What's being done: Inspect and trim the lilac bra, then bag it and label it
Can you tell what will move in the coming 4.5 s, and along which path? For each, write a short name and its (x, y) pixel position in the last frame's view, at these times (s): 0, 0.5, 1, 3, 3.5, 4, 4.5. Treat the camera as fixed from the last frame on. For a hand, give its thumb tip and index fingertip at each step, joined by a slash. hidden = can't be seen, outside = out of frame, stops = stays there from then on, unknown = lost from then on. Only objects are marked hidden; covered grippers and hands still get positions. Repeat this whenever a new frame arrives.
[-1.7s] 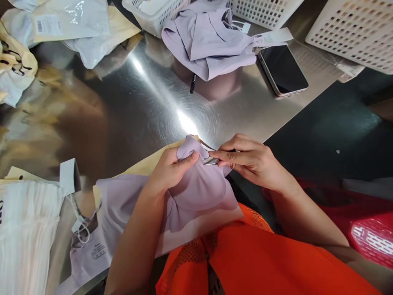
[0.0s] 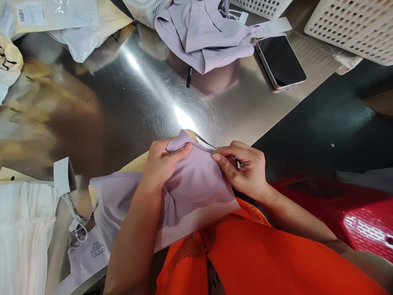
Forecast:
lilac bra with hang tag: (167, 199) (166, 199) (167, 199) (168, 199) (176, 187) (164, 191) (181, 174)
black thread snips: (236, 161) (238, 152) (234, 146) (228, 156) (239, 132) (246, 108) (252, 92)
left hand: (192, 144)/(178, 158) (194, 143)/(188, 155) (191, 139)/(190, 152) (200, 147)/(198, 151) (207, 147)/(208, 141) (141, 270)/(151, 261) (72, 290)/(71, 294)
right hand: (215, 155)/(213, 158) (218, 149)/(210, 144) (215, 151)/(217, 155) (214, 164)/(217, 169) (222, 138)/(222, 147) unknown

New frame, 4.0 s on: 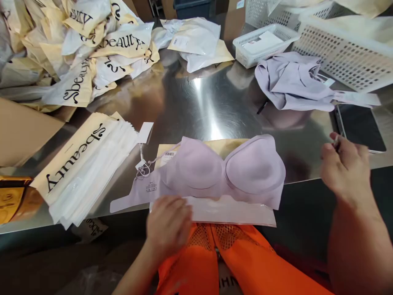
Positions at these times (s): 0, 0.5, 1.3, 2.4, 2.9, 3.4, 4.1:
lilac bra with hang tag: (222, 174) (223, 174) (216, 169) (219, 169) (217, 166) (218, 167) (221, 168)
black thread snips: (314, 149) (322, 140) stops
left hand: (186, 216)/(193, 215) (117, 207)/(110, 211) (208, 158)/(205, 166) (199, 141)/(192, 156) (186, 131)/(185, 152) (153, 127)/(165, 149) (180, 136)/(178, 152)

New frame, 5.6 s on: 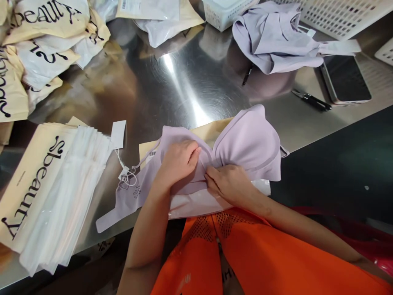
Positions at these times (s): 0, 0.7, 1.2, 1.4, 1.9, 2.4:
lilac bra with hang tag: (210, 161) (237, 166) (227, 165) (229, 173) (222, 173) (206, 184)
left hand: (199, 149)/(193, 159) (146, 183)/(150, 190) (229, 199)/(235, 195) (201, 181)/(210, 178) (117, 196)/(118, 181) outside
right hand: (208, 174)/(211, 177) (254, 198)/(239, 190) (268, 186)/(277, 192) (270, 196)/(279, 200) (298, 160)/(296, 152) (381, 69)/(374, 61)

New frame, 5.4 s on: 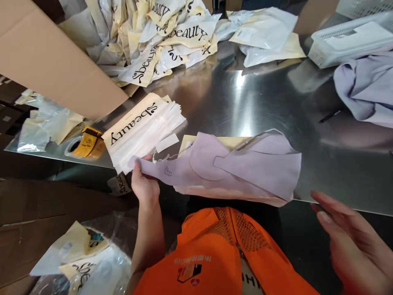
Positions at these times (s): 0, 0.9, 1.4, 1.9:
lilac bra with hang tag: (233, 164) (237, 164) (226, 159) (216, 144)
left hand: (136, 161)/(147, 158) (195, 153)/(183, 157) (190, 156)/(179, 160) (206, 114)/(215, 114)

